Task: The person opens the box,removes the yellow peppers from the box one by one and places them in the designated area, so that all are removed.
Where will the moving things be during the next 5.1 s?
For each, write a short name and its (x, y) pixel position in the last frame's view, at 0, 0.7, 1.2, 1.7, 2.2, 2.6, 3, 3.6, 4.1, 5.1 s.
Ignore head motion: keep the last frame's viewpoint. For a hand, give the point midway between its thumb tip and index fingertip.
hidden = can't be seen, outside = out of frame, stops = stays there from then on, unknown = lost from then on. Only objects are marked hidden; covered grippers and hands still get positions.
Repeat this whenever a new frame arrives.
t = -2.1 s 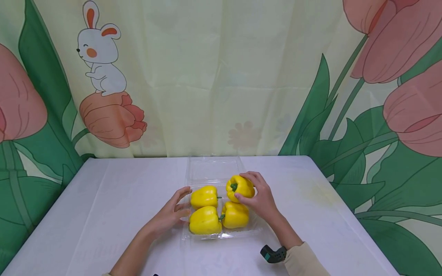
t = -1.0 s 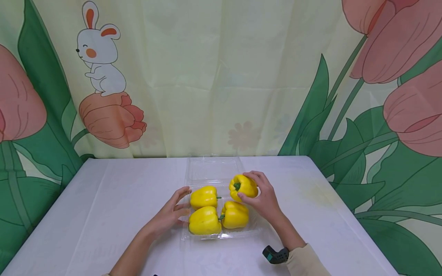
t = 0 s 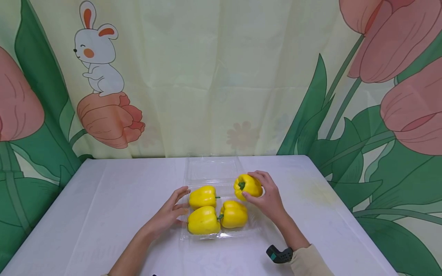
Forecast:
yellow bell pepper: (247, 188) (251, 187) (253, 187) (256, 186) (260, 186) (263, 186) (265, 186) (265, 188) (264, 190) (262, 194)
right hand: (247, 184) (251, 184) (254, 184) (256, 184) (260, 183) (263, 183) (265, 183) (265, 185) (263, 187) (261, 191)

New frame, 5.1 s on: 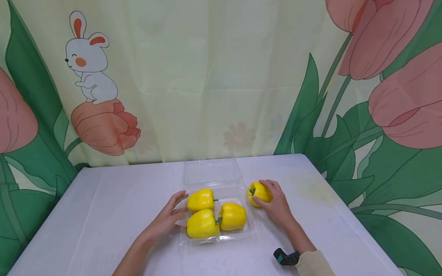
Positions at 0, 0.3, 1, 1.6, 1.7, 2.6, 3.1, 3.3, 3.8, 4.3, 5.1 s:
right hand: (259, 191) (259, 191) (260, 189) (260, 187) (259, 187) (256, 188) (255, 189) (254, 190) (251, 191) (249, 193) (245, 197)

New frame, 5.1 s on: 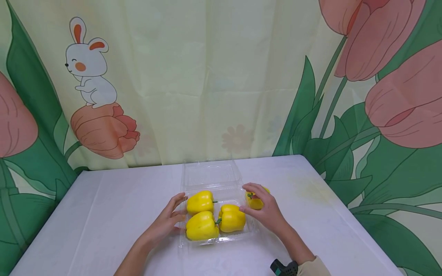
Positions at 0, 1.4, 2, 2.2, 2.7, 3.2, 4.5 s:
right hand: (243, 198) (236, 205) (233, 212) (232, 213) (230, 215) (229, 216) (228, 218)

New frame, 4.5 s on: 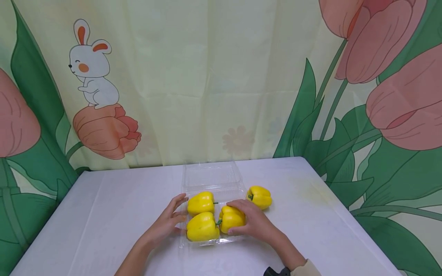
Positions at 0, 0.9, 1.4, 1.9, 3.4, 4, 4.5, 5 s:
yellow bell pepper: (233, 219) (232, 218) (232, 216) (233, 213) (239, 206) (242, 205) (244, 204) (246, 204)
right hand: (228, 219) (229, 217) (229, 215) (231, 212) (240, 205) (242, 203) (244, 203) (246, 203)

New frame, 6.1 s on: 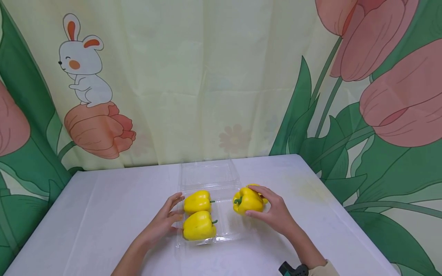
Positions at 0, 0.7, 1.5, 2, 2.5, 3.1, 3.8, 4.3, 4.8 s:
yellow bell pepper: (248, 202) (251, 202) (256, 203) (258, 203) (260, 203) (262, 203) (265, 205) (266, 207) (268, 209)
right hand: (249, 200) (252, 200) (256, 200) (258, 201) (260, 200) (263, 200) (265, 203) unknown

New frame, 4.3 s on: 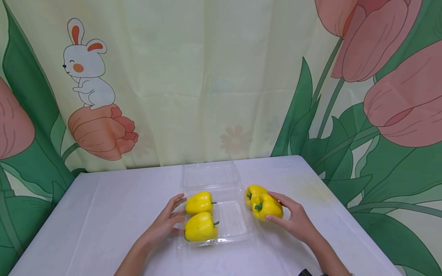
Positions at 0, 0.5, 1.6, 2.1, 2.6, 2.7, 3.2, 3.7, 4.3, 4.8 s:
yellow bell pepper: (268, 208) (270, 210) (271, 214) (269, 215) (267, 217) stops

